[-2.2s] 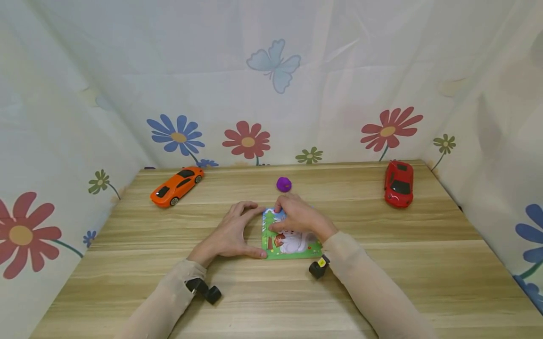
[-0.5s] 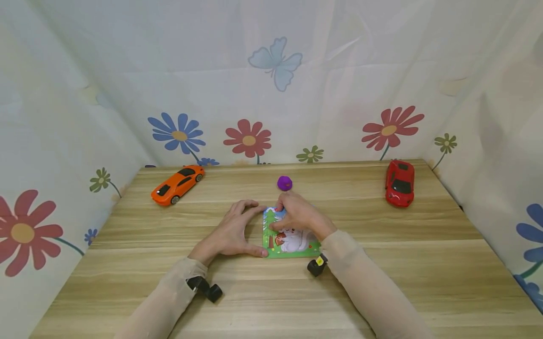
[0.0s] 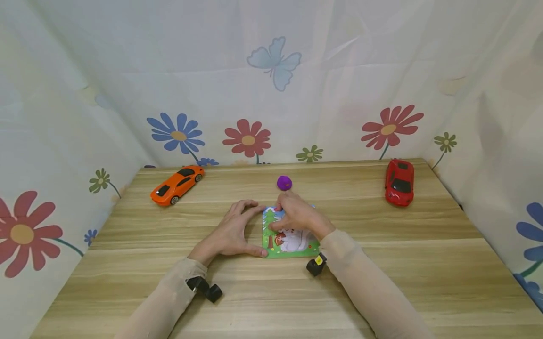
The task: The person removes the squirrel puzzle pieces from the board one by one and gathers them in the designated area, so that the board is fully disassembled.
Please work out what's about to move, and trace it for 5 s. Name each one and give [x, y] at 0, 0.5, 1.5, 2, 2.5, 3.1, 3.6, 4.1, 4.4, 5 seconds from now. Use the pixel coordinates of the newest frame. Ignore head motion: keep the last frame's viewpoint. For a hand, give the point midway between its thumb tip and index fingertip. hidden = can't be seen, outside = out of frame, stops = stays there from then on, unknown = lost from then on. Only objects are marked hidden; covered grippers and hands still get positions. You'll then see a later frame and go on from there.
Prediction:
puzzle piece with treetop and blue sky: [273, 216] [273, 216] [273, 216] [273, 216] [274, 215] [274, 215] [274, 215] [273, 215] [274, 214] [281, 204]
right hand: [269, 217] [269, 217] [269, 218] [269, 217] [268, 217] [268, 216] [271, 215] [271, 214] [272, 215] [281, 204]

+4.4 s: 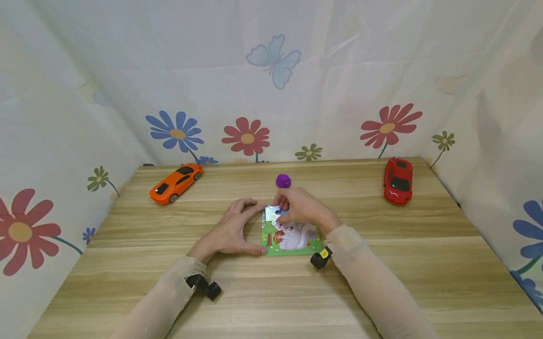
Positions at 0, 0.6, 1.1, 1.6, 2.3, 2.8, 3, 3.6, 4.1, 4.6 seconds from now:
puzzle piece with treetop and blue sky: [273, 213] [280, 203] [299, 188] [331, 177] [371, 179] [380, 194] [379, 202] [370, 214] stops
right hand: [271, 213] [280, 203] [298, 188] [328, 178] [366, 179] [375, 195] [374, 202] [367, 213] stops

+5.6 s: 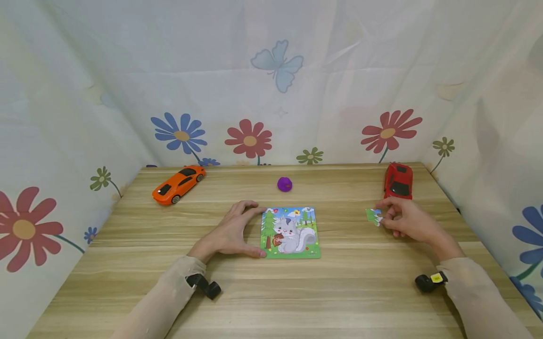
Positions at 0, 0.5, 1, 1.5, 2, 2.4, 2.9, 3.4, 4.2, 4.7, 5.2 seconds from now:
right hand: [369, 214] [364, 204] [349, 178] [316, 175] [292, 183] [283, 192] [275, 205] [271, 221] [272, 231] stops

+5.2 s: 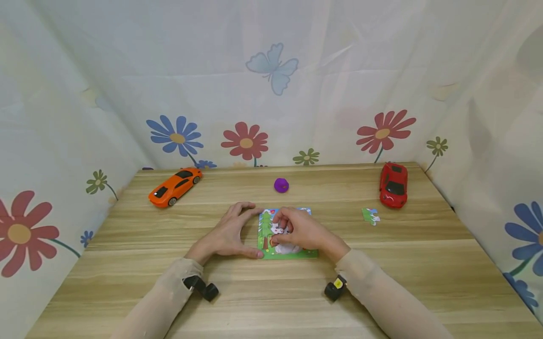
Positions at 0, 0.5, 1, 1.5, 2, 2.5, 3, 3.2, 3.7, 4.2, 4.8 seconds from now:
puzzle piece with tree and squirrel face: [271, 229] [271, 228] [272, 228] [272, 228] [272, 228] [272, 229] [273, 226] [273, 222] [288, 202] [321, 187] [357, 183]
right hand: [268, 231] [268, 230] [269, 230] [269, 230] [269, 230] [269, 230] [269, 228] [270, 224] [285, 204] [317, 188] [351, 185]

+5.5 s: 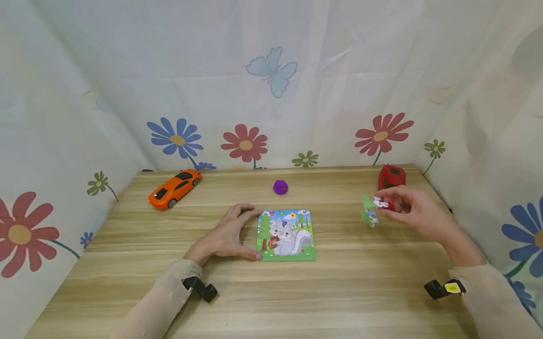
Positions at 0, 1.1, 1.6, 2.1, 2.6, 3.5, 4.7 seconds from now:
puzzle piece with tree and squirrel face: [375, 202] [377, 234] [377, 236] stops
right hand: [370, 205] [370, 233] [371, 236] [370, 235] [371, 235] [356, 196] [290, 190]

